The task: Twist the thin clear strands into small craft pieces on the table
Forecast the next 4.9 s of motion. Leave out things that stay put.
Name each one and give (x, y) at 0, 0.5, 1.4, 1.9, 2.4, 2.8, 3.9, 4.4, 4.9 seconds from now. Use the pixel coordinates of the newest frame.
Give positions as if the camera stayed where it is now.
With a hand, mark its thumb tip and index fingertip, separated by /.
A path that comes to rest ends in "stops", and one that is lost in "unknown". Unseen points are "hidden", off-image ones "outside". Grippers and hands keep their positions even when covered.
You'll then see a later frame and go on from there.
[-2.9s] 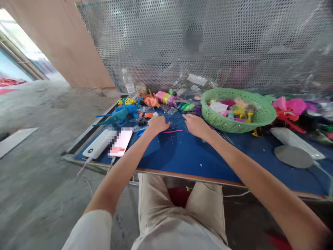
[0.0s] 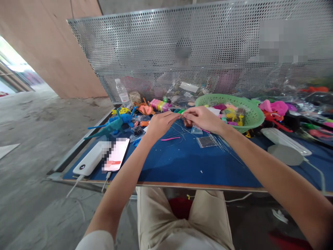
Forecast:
thin clear strand: (181, 116) (177, 119) (187, 118) (192, 118) (201, 112) (192, 111) hidden (174, 127) (181, 132)
left hand: (178, 118)/(182, 116) (177, 119)/(179, 121) (157, 99)/(157, 94) (170, 121)/(170, 120) (165, 109)/(166, 109) (169, 118)/(172, 116) unknown
right hand: (182, 115)/(183, 120) (183, 115)/(179, 118) (184, 126)/(183, 126) (192, 120)/(191, 123) (200, 117)/(198, 117) (194, 121)/(192, 121) (180, 128)/(177, 121) (174, 125)/(176, 129) (183, 132)/(185, 133)

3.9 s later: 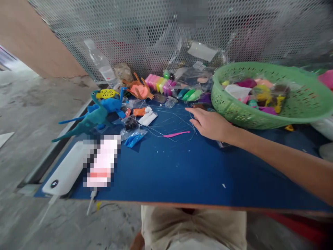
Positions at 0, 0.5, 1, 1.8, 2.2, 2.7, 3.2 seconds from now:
thin clear strand: hidden (181, 118) (194, 129) (194, 150) (202, 163) (200, 142) (191, 129)
right hand: (192, 122)/(186, 110) (181, 117)/(184, 121) (198, 129)/(199, 130) (205, 138)/(202, 136) (203, 143)/(199, 141) (206, 133)/(203, 131) (223, 123)/(209, 117)

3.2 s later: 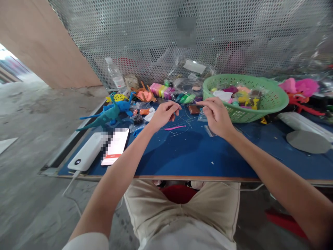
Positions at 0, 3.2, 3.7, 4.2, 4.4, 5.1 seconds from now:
thin clear strand: (185, 115) (181, 110) (175, 95) (173, 95) (179, 100) (178, 113)
left hand: (179, 106)/(180, 111) (179, 105)/(181, 116) (175, 101)/(180, 110) (166, 95)/(173, 95) (173, 102)/(177, 103) (182, 116)/(185, 118)

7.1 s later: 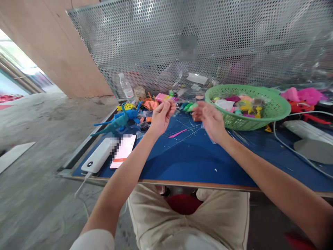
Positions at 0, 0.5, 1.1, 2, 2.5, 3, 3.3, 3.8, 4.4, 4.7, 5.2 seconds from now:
thin clear strand: (176, 106) (188, 114) (192, 120) (188, 122) (190, 121) (187, 117) (176, 107) (164, 105) (166, 106) (176, 111) (185, 110)
left hand: (169, 102)/(171, 103) (182, 110)/(185, 112) (184, 110)/(185, 116) (181, 111)/(183, 118) (183, 110)/(183, 119) (179, 108)/(180, 117) (170, 103)/(172, 108) (160, 99)/(163, 104) (162, 100)/(164, 106) (166, 100)/(168, 104) (179, 112)/(182, 114)
right hand: (204, 108)/(199, 104) (197, 112)/(193, 112) (201, 114)/(198, 117) (203, 114)/(202, 118) (205, 113)/(203, 118) (206, 109)/(202, 118) (189, 121)/(186, 117) (180, 142)/(181, 143) (184, 128)/(184, 130) (194, 117)/(190, 117) (202, 111)/(193, 107)

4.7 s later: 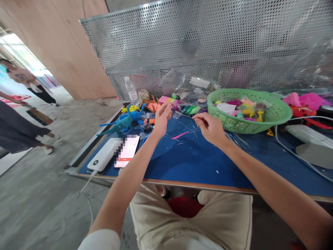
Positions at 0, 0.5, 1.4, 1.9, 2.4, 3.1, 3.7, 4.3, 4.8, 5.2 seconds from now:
thin clear strand: (180, 113) (188, 113) (190, 123) (189, 124) (191, 125) (193, 125) stops
left hand: (171, 103)/(172, 107) (183, 114)/(186, 116) (189, 120)/(189, 126) (189, 120)/(187, 127) (190, 121)/(188, 127) (192, 123)/(190, 127) (194, 124)/(191, 127) (195, 125)/(192, 125) stops
right hand: (197, 120)/(193, 119) (205, 114)/(196, 110) (194, 123)/(191, 124) (194, 123)/(191, 124) (194, 124)/(192, 125) (197, 123)/(195, 125) (197, 122)/(194, 123) stops

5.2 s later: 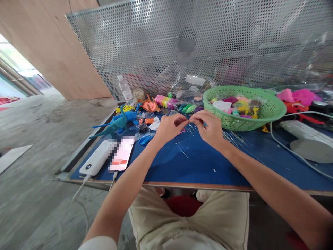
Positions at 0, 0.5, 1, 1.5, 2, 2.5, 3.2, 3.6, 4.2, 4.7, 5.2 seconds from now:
left hand: (189, 122)/(188, 123) (190, 121)/(190, 122) (189, 118)/(190, 117) (191, 115)/(189, 124) (193, 122)/(188, 126) (190, 122)/(187, 124) (183, 120)/(185, 122) (186, 121)/(188, 118) (190, 120)/(190, 118) (188, 116)/(189, 119) (191, 124)/(188, 130)

